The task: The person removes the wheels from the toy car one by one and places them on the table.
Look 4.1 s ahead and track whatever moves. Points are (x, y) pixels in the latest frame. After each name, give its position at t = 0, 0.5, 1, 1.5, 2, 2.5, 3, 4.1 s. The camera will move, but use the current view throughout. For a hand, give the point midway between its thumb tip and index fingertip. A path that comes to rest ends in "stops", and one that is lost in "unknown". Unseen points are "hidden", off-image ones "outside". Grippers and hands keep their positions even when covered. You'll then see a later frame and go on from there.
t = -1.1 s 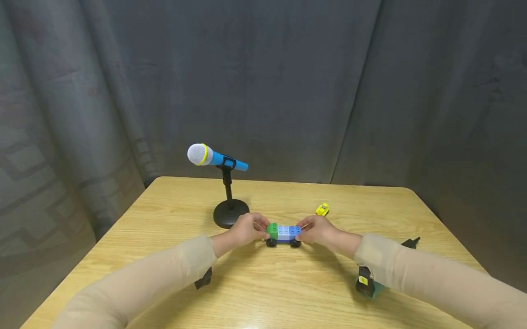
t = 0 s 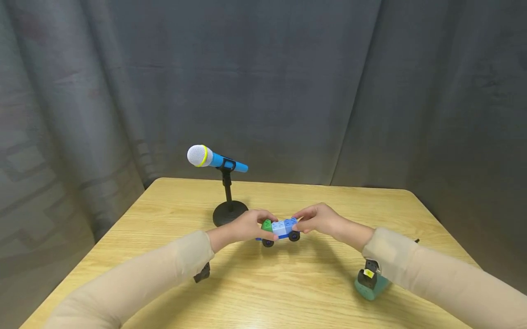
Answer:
blue and green toy block car: (280, 228) (279, 229) (278, 228) (274, 222) (273, 221) (274, 221) (273, 221) (269, 216)
black toy wheel: (294, 236) (292, 235) (292, 233) (286, 220) (285, 219) (286, 218) (285, 220) (282, 212)
black toy wheel: (268, 242) (266, 245) (266, 245) (265, 239) (265, 239) (266, 240) (266, 240) (263, 233)
left hand: (281, 230) (285, 237) (286, 233) (281, 224) (280, 223) (281, 224) (280, 224) (275, 216)
right hand: (296, 224) (294, 224) (293, 222) (300, 217) (291, 229) (287, 227) (287, 228) (286, 220)

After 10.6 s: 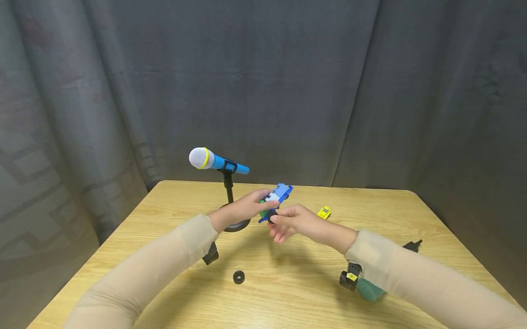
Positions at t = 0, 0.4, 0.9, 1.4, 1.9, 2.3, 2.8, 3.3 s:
blue and green toy block car: (275, 199) (275, 201) (275, 204) (275, 205) (276, 206) (275, 207) (274, 208) (274, 212)
black toy wheel: (272, 216) (268, 240) (266, 267) (263, 276) stops
left hand: (281, 203) (282, 205) (283, 207) (281, 208) (283, 206) (282, 208) (281, 210) (281, 217)
right hand: (272, 228) (274, 247) (269, 269) (264, 277) (264, 279) (268, 267) (284, 225) (290, 208)

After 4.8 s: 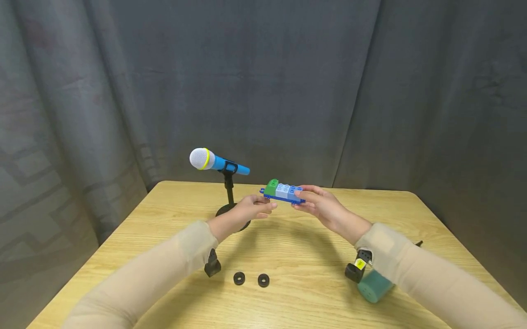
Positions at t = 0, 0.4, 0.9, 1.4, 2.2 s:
blue and green toy block car: (283, 192) (281, 188) (272, 193) (270, 197) (274, 207)
black toy wheel: hidden hidden (275, 181) (279, 185) (291, 199)
black toy wheel: hidden hidden (283, 202) (281, 208) (274, 223)
left hand: (276, 204) (281, 196) (275, 193) (275, 195) (277, 204)
right hand: (301, 192) (298, 194) (284, 209) (284, 213) (293, 203)

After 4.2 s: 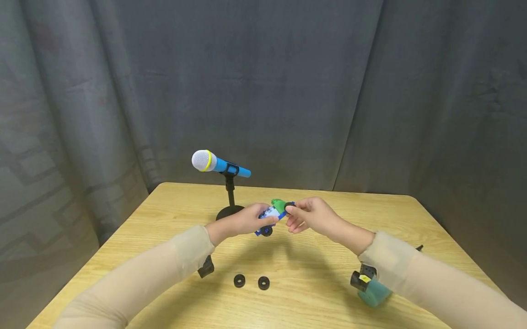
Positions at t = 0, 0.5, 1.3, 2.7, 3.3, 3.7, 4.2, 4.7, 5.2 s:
black toy wheel: (290, 207) (291, 227) (292, 263) (286, 283) stops
black toy wheel: (266, 230) (264, 227) (263, 232) (267, 232) (273, 233) (276, 229) (275, 230) (274, 230) (279, 231)
right hand: (290, 216) (295, 235) (296, 264) (290, 282) (287, 248) (278, 239) (273, 239) (275, 240) (282, 239)

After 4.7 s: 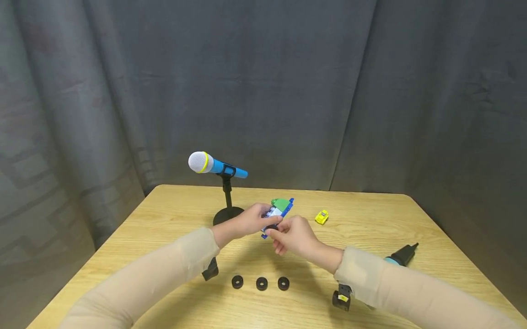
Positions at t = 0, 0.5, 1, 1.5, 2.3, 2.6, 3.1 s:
black toy wheel: (271, 230) (276, 231) (302, 237) (311, 259) (309, 280) stops
right hand: (272, 240) (279, 238) (307, 241) (316, 262) (315, 283) (315, 280) (309, 223)

